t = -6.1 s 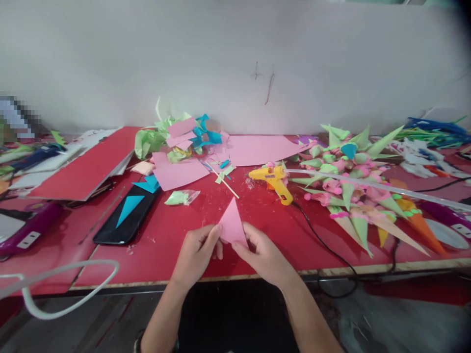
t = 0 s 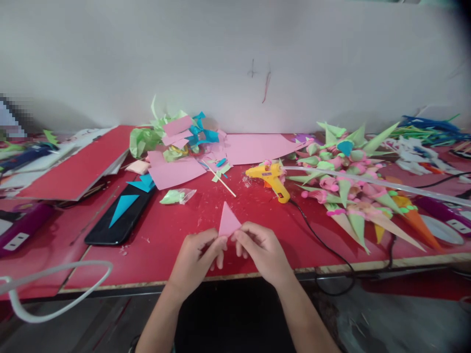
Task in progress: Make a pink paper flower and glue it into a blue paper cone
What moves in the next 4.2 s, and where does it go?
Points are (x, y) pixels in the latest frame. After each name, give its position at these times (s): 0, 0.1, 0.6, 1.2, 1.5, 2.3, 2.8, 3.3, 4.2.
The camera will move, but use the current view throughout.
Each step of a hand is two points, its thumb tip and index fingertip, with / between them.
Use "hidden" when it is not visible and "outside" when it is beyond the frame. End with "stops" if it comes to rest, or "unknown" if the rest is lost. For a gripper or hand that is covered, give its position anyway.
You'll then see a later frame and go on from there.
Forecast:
small folded pink paper triangle: (228, 222) (229, 222) (233, 224) (227, 227) (227, 228) (237, 226) (235, 222) (235, 220) (223, 234)
left hand: (227, 239)/(223, 259) (228, 239)/(227, 257) (231, 241)/(229, 259) (229, 239)/(223, 260) (231, 240)/(221, 268) (226, 238)/(229, 260) (220, 234)/(225, 253) (211, 227)/(217, 244) (228, 241)/(218, 257)
right hand: (236, 231)/(235, 245) (236, 231)/(235, 244) (236, 233)/(235, 247) (235, 233)/(233, 257) (233, 236)/(237, 253) (232, 236)/(231, 245) (236, 229)/(237, 247) (239, 225)/(238, 243) (233, 241)/(241, 259)

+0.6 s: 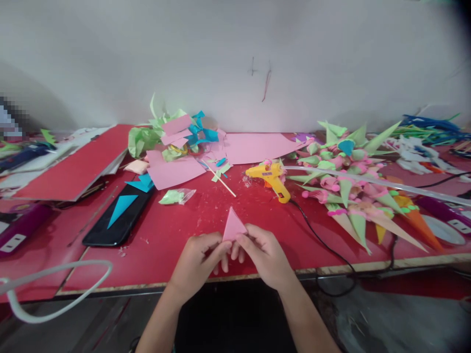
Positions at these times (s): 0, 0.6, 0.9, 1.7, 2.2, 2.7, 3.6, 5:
small folded pink paper triangle: (233, 226) (227, 228) (227, 230) (237, 227) (235, 223) (235, 222) (223, 235) (219, 252)
left hand: (231, 242)/(229, 260) (229, 240)/(223, 261) (231, 242)/(221, 270) (226, 239)/(229, 261) (220, 235)/(225, 254) (211, 229)/(217, 245) (228, 243)/(218, 258) (216, 233)/(205, 253)
right hand: (236, 234)/(235, 248) (235, 235)/(233, 258) (233, 237)/(238, 254) (232, 237)/(231, 246) (237, 230)/(238, 249) (239, 226)/(239, 245) (233, 242)/(241, 261) (230, 245)/(239, 263)

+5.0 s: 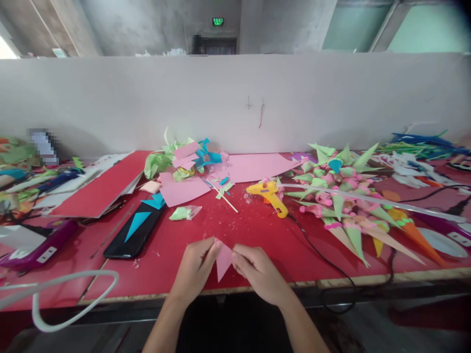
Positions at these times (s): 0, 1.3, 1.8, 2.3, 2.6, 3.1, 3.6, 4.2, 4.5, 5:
small folded pink paper triangle: (223, 259) (208, 208) stops
pink paper sheet: (184, 189) hidden (208, 177) (258, 235) (259, 246) (252, 243) (250, 238) (249, 236) stops
right hand: (232, 254)/(241, 272) (235, 248)/(238, 263) (244, 244)/(258, 218) (282, 252)/(260, 243) (286, 251)/(276, 256) (269, 241)/(269, 248) (251, 228)/(254, 236) stops

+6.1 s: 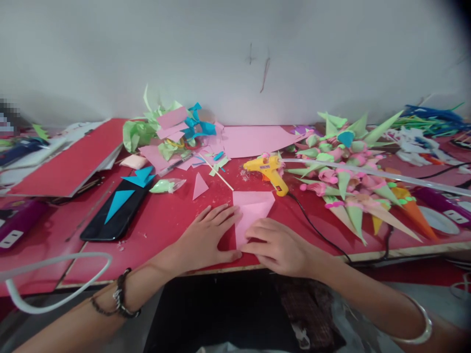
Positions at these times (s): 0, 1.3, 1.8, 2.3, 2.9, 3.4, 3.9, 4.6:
pink paper sheet: (250, 214) (252, 213) (244, 217) (246, 224) (247, 231) (245, 238) (243, 231) (239, 231)
left hand: (240, 255)/(242, 213) (228, 283)/(246, 251) (252, 278)/(250, 234) (254, 282)/(251, 239) (243, 258)/(252, 246) (230, 257)/(236, 248) (222, 240)/(214, 242) (207, 252)/(225, 247)
right hand: (255, 253)/(241, 253) (277, 219)/(270, 211) (260, 256)/(247, 240) (259, 267)/(245, 245) (266, 254)/(253, 248) (256, 256)/(241, 249) (246, 238)/(257, 244) (250, 233)/(244, 223)

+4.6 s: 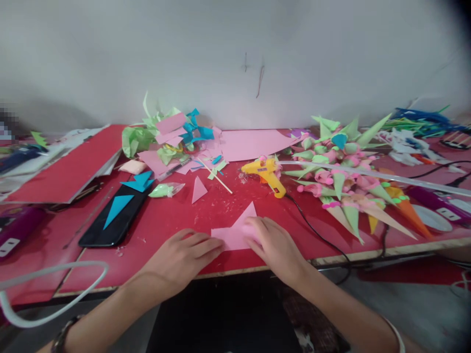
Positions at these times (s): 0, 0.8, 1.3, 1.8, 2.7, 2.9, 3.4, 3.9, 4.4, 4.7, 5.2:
pink paper sheet: (238, 233) (240, 234) (241, 235) (235, 240) (231, 225) (233, 218) (233, 220) (233, 223) (232, 224) (230, 216) (224, 208)
left hand: (207, 255)/(224, 249) (193, 257)/(219, 252) (191, 261)/(220, 254) (210, 251)/(218, 249) (229, 191)/(231, 182) (224, 186)/(224, 195) (226, 181)/(222, 193) (229, 178)/(214, 200) (225, 179)/(212, 199) (225, 179)/(213, 200) (205, 187)/(207, 185)
right hand: (249, 235)/(243, 225) (290, 256)/(256, 249) (278, 253)/(264, 249) (246, 242)/(231, 225) (251, 205)/(238, 220) (258, 203)/(244, 218) (239, 191)/(250, 198) (242, 184)/(255, 205) (242, 189)/(250, 207) (237, 197)/(247, 214) (250, 192)/(266, 213)

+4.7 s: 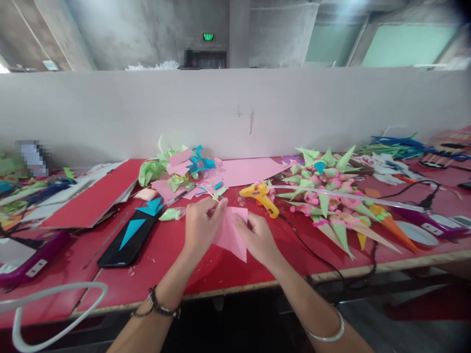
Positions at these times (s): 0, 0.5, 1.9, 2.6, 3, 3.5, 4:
pink paper sheet: (230, 232) (225, 226) (210, 220) (213, 228) (207, 226) (177, 154) (204, 191)
pink paper strip: hidden hidden (242, 228) (245, 214) (195, 191) stops
left hand: (225, 201)/(216, 220) (210, 208)/(211, 207) (217, 218)/(214, 244) (223, 229)/(227, 233) (213, 230)/(216, 237) (182, 158)/(181, 164) (208, 194)/(204, 202)
right hand: (235, 216)/(244, 231) (244, 212)/(259, 229) (245, 216)/(262, 235) (244, 223)/(249, 238) (242, 240)/(242, 251) (246, 249)/(248, 261) (247, 241)/(246, 220)

